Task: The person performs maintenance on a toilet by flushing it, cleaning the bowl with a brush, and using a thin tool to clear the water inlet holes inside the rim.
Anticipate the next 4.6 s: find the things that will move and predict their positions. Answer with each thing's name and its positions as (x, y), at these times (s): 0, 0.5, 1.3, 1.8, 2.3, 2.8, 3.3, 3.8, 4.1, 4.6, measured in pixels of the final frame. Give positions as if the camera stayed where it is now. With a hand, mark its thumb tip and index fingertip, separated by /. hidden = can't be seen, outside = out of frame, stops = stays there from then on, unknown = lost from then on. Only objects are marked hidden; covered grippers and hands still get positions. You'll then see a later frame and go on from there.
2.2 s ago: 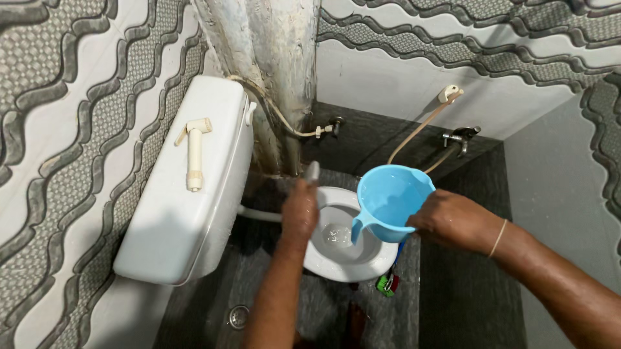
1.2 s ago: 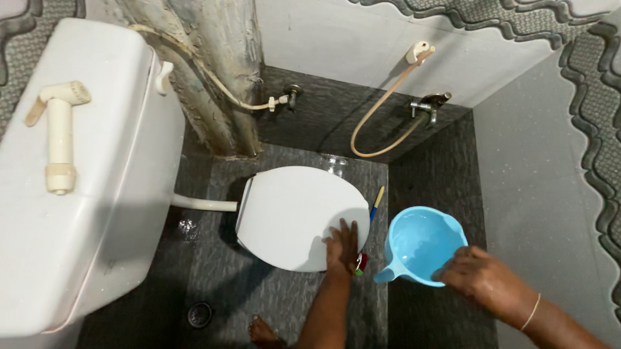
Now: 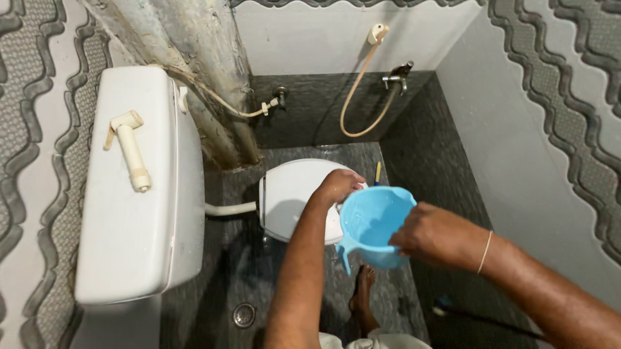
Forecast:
blue plastic mug: (376, 225) (414, 212) (361, 195) (338, 232) (298, 206) (247, 202) (238, 195) (251, 186) (274, 182) (279, 193)
left hand: (356, 179)/(361, 183) (308, 188)/(298, 181) (341, 210)/(338, 226) (321, 236)/(317, 258) (286, 215)/(277, 225) (224, 210)/(230, 239) (222, 204)/(233, 223) (216, 208)/(230, 226) (209, 223)/(218, 233) (214, 220)/(219, 237)
right hand: (404, 259)/(394, 250) (449, 244)/(426, 230) (390, 238)/(380, 227) (373, 167)/(359, 171) (326, 147)/(307, 149) (276, 153)/(273, 155) (278, 227)/(259, 209) (290, 199)/(283, 197) (305, 195)/(289, 184) (305, 203)/(289, 189)

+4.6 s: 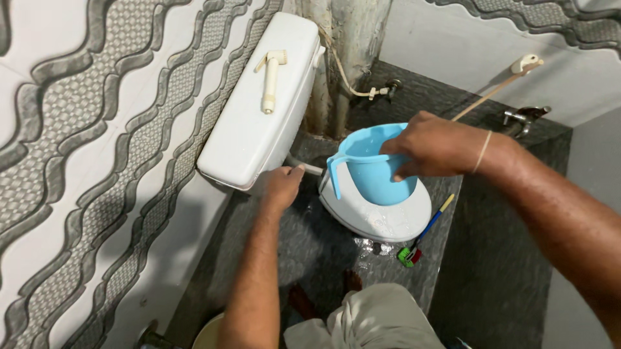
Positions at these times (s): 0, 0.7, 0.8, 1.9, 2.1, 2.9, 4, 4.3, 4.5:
blue plastic mug: (378, 163) (361, 161) (350, 153) (254, 136) (276, 148) (256, 174) (439, 227) (486, 244) (521, 257)
left hand: (301, 166)/(296, 182) (289, 156)/(292, 153) (279, 147)/(287, 137) (268, 103)/(259, 74) (274, 125)/(260, 94) (256, 167)/(252, 139) (280, 176)/(285, 147) (355, 188)/(367, 163) (389, 206)/(395, 182)
right hand: (398, 180)/(386, 164) (391, 192)/(378, 180) (379, 183)/(367, 171) (278, 158)/(264, 136) (298, 170)/(282, 149) (279, 195)/(261, 175) (471, 260)/(465, 243) (509, 279)/(510, 264) (537, 292)/(548, 280)

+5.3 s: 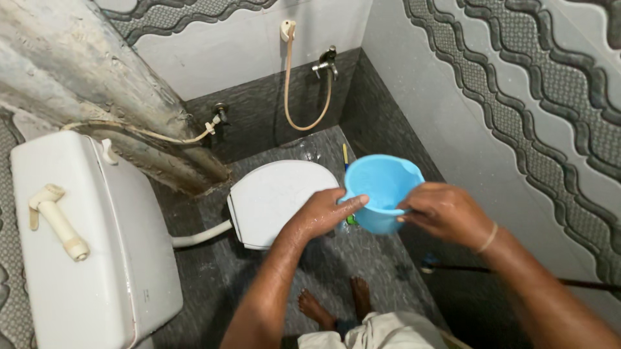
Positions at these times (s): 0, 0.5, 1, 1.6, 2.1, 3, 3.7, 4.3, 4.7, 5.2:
blue plastic mug: (381, 192) (334, 173) (362, 165) (353, 58) (285, 74) (321, 103) (269, 165) (206, 155) (122, 146) outside
cream bidet spray head: (58, 221) (58, 221) (58, 221) (58, 221) (58, 221) (58, 221) (58, 221) (32, 222) outside outside
left hand: (363, 202)/(351, 215) (329, 189)/(312, 203) (374, 167)/(353, 184) (355, 41)/(334, 76) (271, 73)/(276, 107) (237, 131)/(234, 147) (64, 274)/(66, 274) (75, 241)/(38, 232) (43, 281)/(2, 273) (48, 216)/(26, 205)
right hand: (403, 221)/(403, 209) (388, 159)/(381, 152) (378, 139)/(356, 150) (347, 21)/(321, 48) (316, 56)/(300, 47) (352, 122)/(345, 110) (287, 178)/(276, 165) (230, 163)/(214, 156) (160, 147)/(144, 142) outside

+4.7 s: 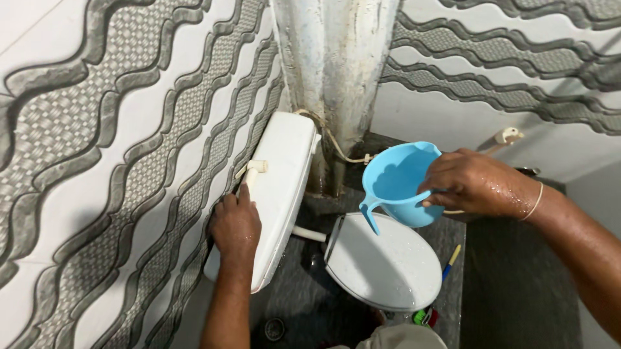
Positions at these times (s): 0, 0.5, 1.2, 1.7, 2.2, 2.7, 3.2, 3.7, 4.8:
blue plastic mug: (403, 184) (368, 171) (311, 130) (327, 135) (334, 138) (311, 119) (352, 166) (379, 174) (428, 254)
left hand: (253, 205)/(243, 183) (286, 168)/(279, 151) (305, 126)/(271, 108) (310, 137)/(269, 112) (315, 139)/(269, 121) (317, 130)/(287, 103) (315, 139)/(310, 119) (314, 134)/(313, 117) (271, 265)/(266, 234)
right hand: (430, 207)/(418, 193) (368, 161)/(354, 152) (329, 121)/(319, 108) (343, 133)/(337, 118) (355, 141)/(348, 127) (328, 114)/(321, 102) (366, 163)/(359, 149) (395, 184)/(386, 167) (438, 243)/(421, 222)

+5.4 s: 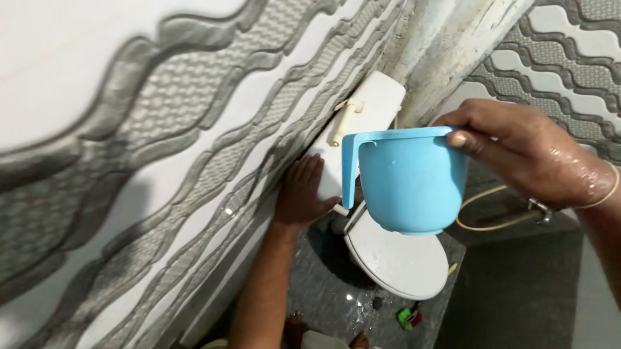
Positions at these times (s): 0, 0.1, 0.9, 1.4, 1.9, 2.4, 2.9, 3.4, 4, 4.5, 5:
blue plastic mug: (410, 179) (403, 183) (415, 189) (483, 207) (468, 223) (473, 225) (477, 187) (478, 207) (490, 212) (472, 167) (427, 122)
left hand: (337, 199)/(319, 161) (339, 192)/(321, 156) (340, 185)/(322, 154) (344, 193)/(321, 155) (353, 182)/(337, 148) (400, 144)/(391, 106) (390, 126)/(391, 105) (388, 129)/(389, 107) (382, 126)/(383, 106) (410, 132)/(394, 152) (411, 21)/(402, 82)
right hand: (453, 146)/(442, 132) (443, 141)/(431, 130) (459, 174)/(445, 164) (511, 204)/(495, 182) (480, 222)/(464, 207) (480, 235)/(473, 223) (483, 202)/(476, 189) (488, 222)/(481, 208) (508, 241)/(499, 225) (482, 159)/(472, 143) (479, 103)/(475, 95)

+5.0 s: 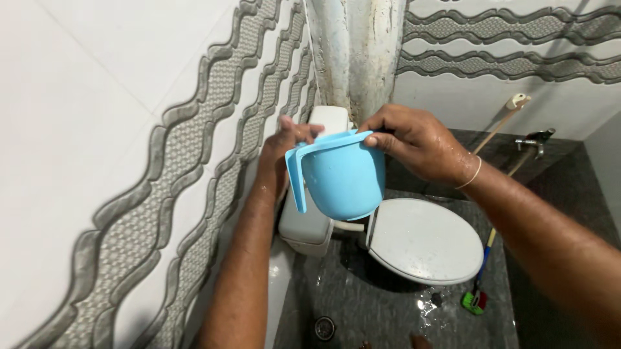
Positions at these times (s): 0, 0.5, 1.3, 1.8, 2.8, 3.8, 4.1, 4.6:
blue plastic mug: (341, 175) (403, 228) (477, 200) (484, 197) (365, 226) (285, 239) (239, 226) (305, 253)
left hand: (282, 117)/(311, 146) (398, 160)/(377, 188) (482, 138)/(451, 167) (504, 145)/(468, 165) (339, 240)/(351, 231) (282, 263)/(243, 234) (240, 272)/(197, 231) (290, 308)/(289, 249)
right hand: (365, 143)/(362, 135) (424, 156)/(403, 160) (486, 152)/(445, 159) (482, 164)/(452, 171) (386, 203)/(372, 193) (311, 202)/(296, 206) (263, 153)/(246, 157) (312, 211)/(300, 197)

